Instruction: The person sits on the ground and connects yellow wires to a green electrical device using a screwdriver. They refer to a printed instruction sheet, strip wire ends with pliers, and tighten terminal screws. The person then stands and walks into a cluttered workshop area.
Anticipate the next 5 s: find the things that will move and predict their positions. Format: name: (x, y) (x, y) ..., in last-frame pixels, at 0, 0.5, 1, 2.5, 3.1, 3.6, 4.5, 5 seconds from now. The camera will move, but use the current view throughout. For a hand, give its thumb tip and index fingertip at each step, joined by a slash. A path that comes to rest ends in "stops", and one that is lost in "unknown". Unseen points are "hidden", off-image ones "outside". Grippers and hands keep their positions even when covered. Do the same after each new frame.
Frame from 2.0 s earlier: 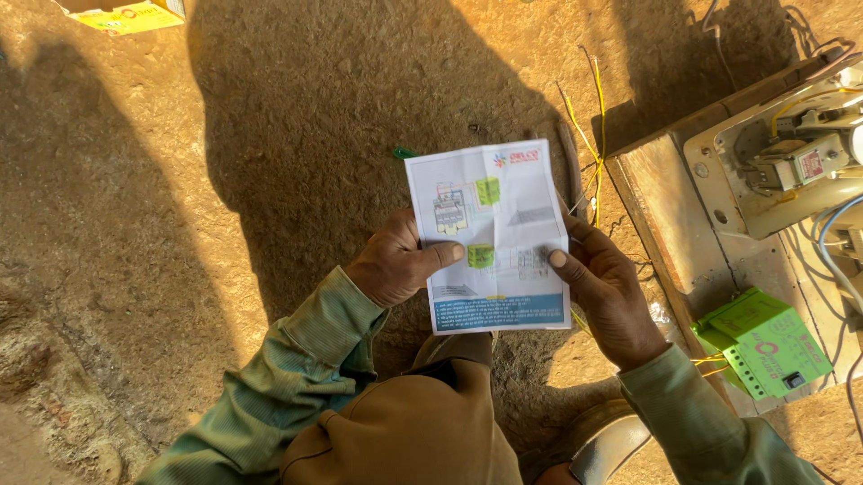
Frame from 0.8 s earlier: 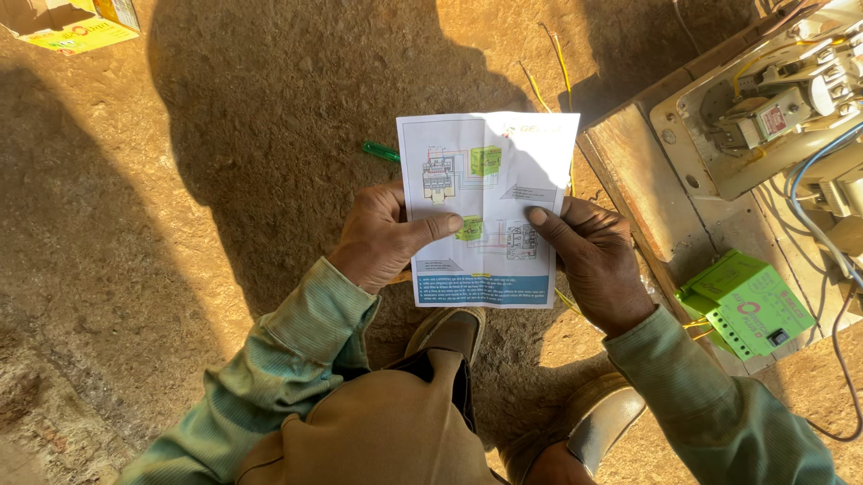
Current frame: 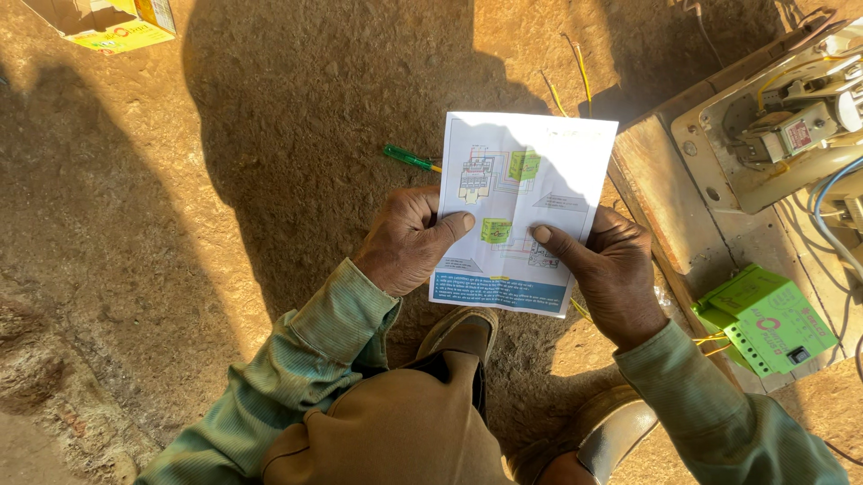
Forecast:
printed instruction sheet: (519, 214) (520, 226) (528, 224) (537, 184) (544, 185) (542, 191) (542, 186) (510, 229)
left hand: (469, 221)/(482, 215) (466, 214)/(471, 207) (471, 185)/(474, 184) (485, 281)/(489, 258) (487, 276)/(494, 269) (486, 279)/(491, 273) (480, 268)/(490, 268) (461, 190)/(446, 201)
right hand: (541, 238)/(540, 225) (548, 233)/(546, 219) (569, 221)/(557, 208) (573, 206)/(560, 199) (581, 203)/(570, 195) (579, 204)/(566, 198) (579, 206)/(567, 203) (555, 236)/(594, 160)

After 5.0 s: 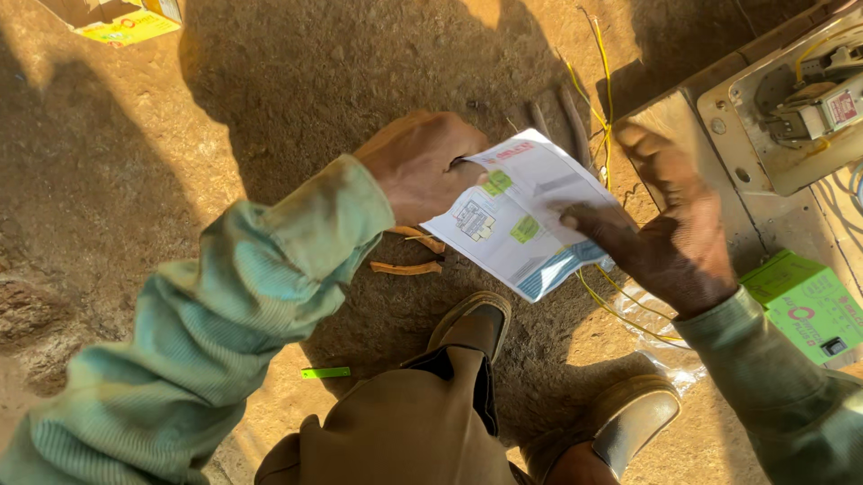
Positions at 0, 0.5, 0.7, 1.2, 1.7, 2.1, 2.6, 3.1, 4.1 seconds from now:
printed instruction sheet: (523, 216) (564, 202) (550, 203) (551, 209) (551, 210) (549, 211) (546, 211) (546, 212) (537, 209)
left hand: (472, 175)/(456, 186) (489, 189)/(497, 175) (481, 214)/(485, 217) (481, 218)/(486, 217) (481, 220)/(486, 218) (479, 220)/(484, 218) (478, 217)/(481, 219) (477, 218)/(481, 218) (476, 208)/(480, 215)
right hand: (570, 221)/(613, 139) (576, 215)/(574, 200) (560, 218)/(560, 200) (562, 225)/(561, 203) (562, 226)/(561, 202) (560, 226)/(559, 206) (557, 229)/(558, 206) (557, 229)/(555, 208) (698, 175)/(675, 205)

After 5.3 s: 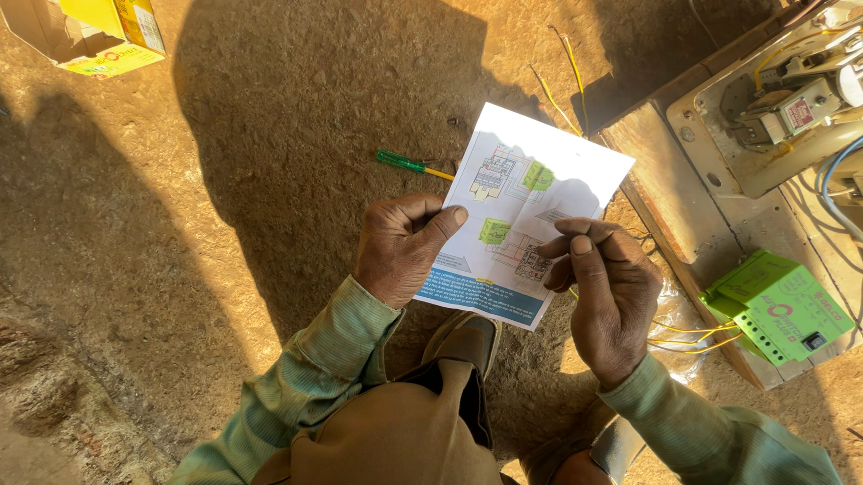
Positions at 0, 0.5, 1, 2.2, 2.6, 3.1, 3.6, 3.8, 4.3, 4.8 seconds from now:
printed instruction sheet: (519, 216) (523, 213) (523, 167) (490, 200) (385, 135) (461, 75) (495, 92) (491, 90) (486, 93) (486, 93)
pliers with pinkish-brown handles: hidden hidden hidden (558, 171) (558, 171) (551, 165) (546, 160) (540, 151) stops
left hand: (462, 216)/(464, 222) (463, 215)/(463, 223) (528, 268)/(509, 210) (475, 216)/(489, 212) (374, 117)/(379, 106) (441, 70)/(448, 60) (484, 99)/(485, 89) (467, 90)/(458, 82) (479, 215)/(472, 192) (619, 233)/(625, 223)
right hand: (581, 238)/(561, 229) (562, 258)/(541, 243) (551, 198)/(515, 203) (477, 290)/(464, 231) (537, 234)/(540, 205) (560, 232)/(556, 200) (559, 227)/(558, 199) (565, 209)/(553, 189) (721, 333)/(702, 276) (755, 384)/(842, 328)

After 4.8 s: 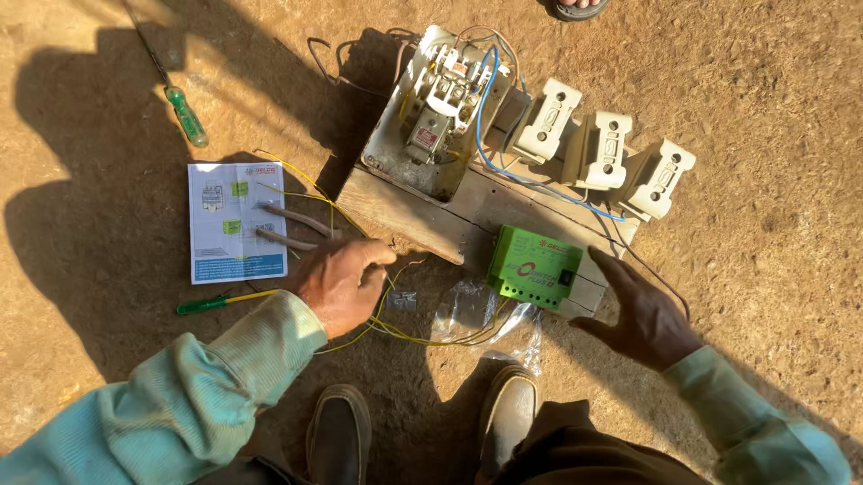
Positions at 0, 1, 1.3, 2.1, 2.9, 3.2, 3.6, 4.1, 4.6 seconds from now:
bunch of yellow device lead wires: (405, 337) (405, 337) (405, 337) (416, 320) (409, 342) (392, 358) stops
left hand: (377, 275)/(385, 262) (446, 249)/(439, 208) (456, 228)/(453, 203) (500, 280)/(490, 279) (291, 362)/(269, 358) (317, 286)/(312, 264) (215, 255)/(180, 238) (220, 257)/(217, 265) (224, 265)/(222, 269)
right hand: (574, 324)/(595, 249) (642, 146)/(641, 144) (646, 147)/(637, 152) (524, 284)/(579, 233) (547, 294)/(586, 226) (573, 294)/(591, 239) (455, 320)/(421, 285) (347, 312)/(318, 262) (338, 268)/(326, 242)

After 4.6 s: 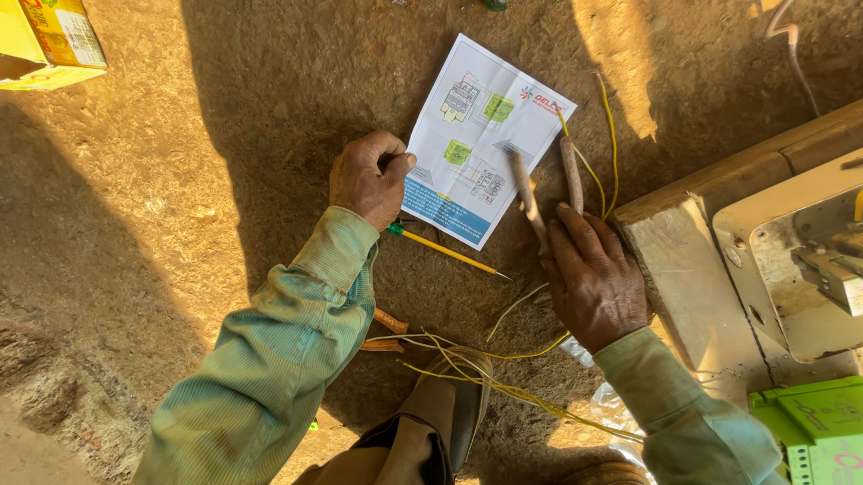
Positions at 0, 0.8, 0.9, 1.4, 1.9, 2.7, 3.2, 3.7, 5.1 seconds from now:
printed instruction sheet: (480, 140) (480, 145) (480, 144) (487, 155) (491, 155) (500, 149) stops
pliers with pinkish-brown handles: (553, 209) (549, 209) (544, 212) (533, 220) (543, 239) (579, 301) stops
green-handled screwdriver with yellow shaft: (415, 237) (415, 237) (415, 237) (415, 237) (415, 237) (415, 237) (415, 237) (432, 222) (425, 322)
bunch of yellow device lead wires: (533, 397) (533, 397) (533, 397) (533, 397) (533, 397) (533, 397) (551, 409) (558, 436) (576, 441)
left hand: (412, 159)/(406, 161) (410, 154)/(406, 157) (411, 152)/(407, 156) (426, 163)/(421, 164) (430, 162)/(421, 162) (348, 224)/(334, 205) (362, 285)/(367, 276) (392, 220)/(403, 202) (489, 331)/(492, 314)
right hand: (544, 259)/(551, 220) (558, 260)/(552, 221) (558, 259)/(549, 226) (552, 262)/(540, 233) (587, 316)/(567, 262) (599, 450)/(584, 376) (580, 431)/(561, 390) (592, 471)/(566, 412) (590, 477)/(579, 414)

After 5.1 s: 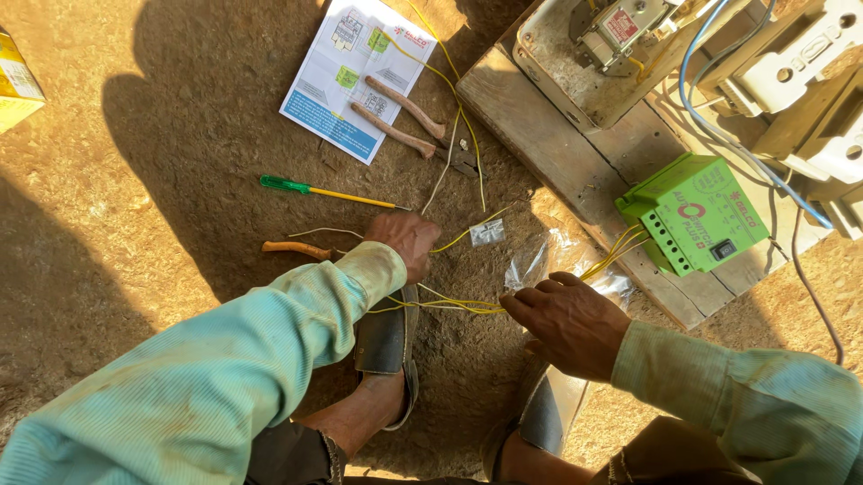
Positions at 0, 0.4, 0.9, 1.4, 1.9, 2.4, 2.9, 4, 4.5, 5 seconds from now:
bunch of yellow device lead wires: (496, 309) (491, 291) (499, 278) stops
short yellow wire piece: (456, 240) (441, 218) (386, 189) (231, 95) (362, 238) hidden hidden hidden hidden hidden
pale yellow wire piece: (449, 151) (448, 132) (450, 191) (466, 191) (495, 145) (520, 183) (606, 156) (566, 159) (514, 167) (572, 90)
left hand: (419, 261)/(420, 248) (390, 232)/(383, 225) (353, 259)/(339, 259) (243, 123)/(241, 123) (414, 156)/(413, 133) (572, 150)/(590, 175) (614, 192)/(604, 195) (608, 196)/(563, 177) (612, 183)/(596, 180) (573, 118)/(557, 110)
right hand: (533, 354)/(508, 300) (523, 339)/(502, 280) (475, 271)/(479, 184) (521, 242)/(503, 252) (566, 191)/(532, 212) (659, 151)/(607, 105) (700, 140)/(675, 132) (701, 166)/(706, 152) (671, 168)/(673, 158) (669, 148)/(618, 128)

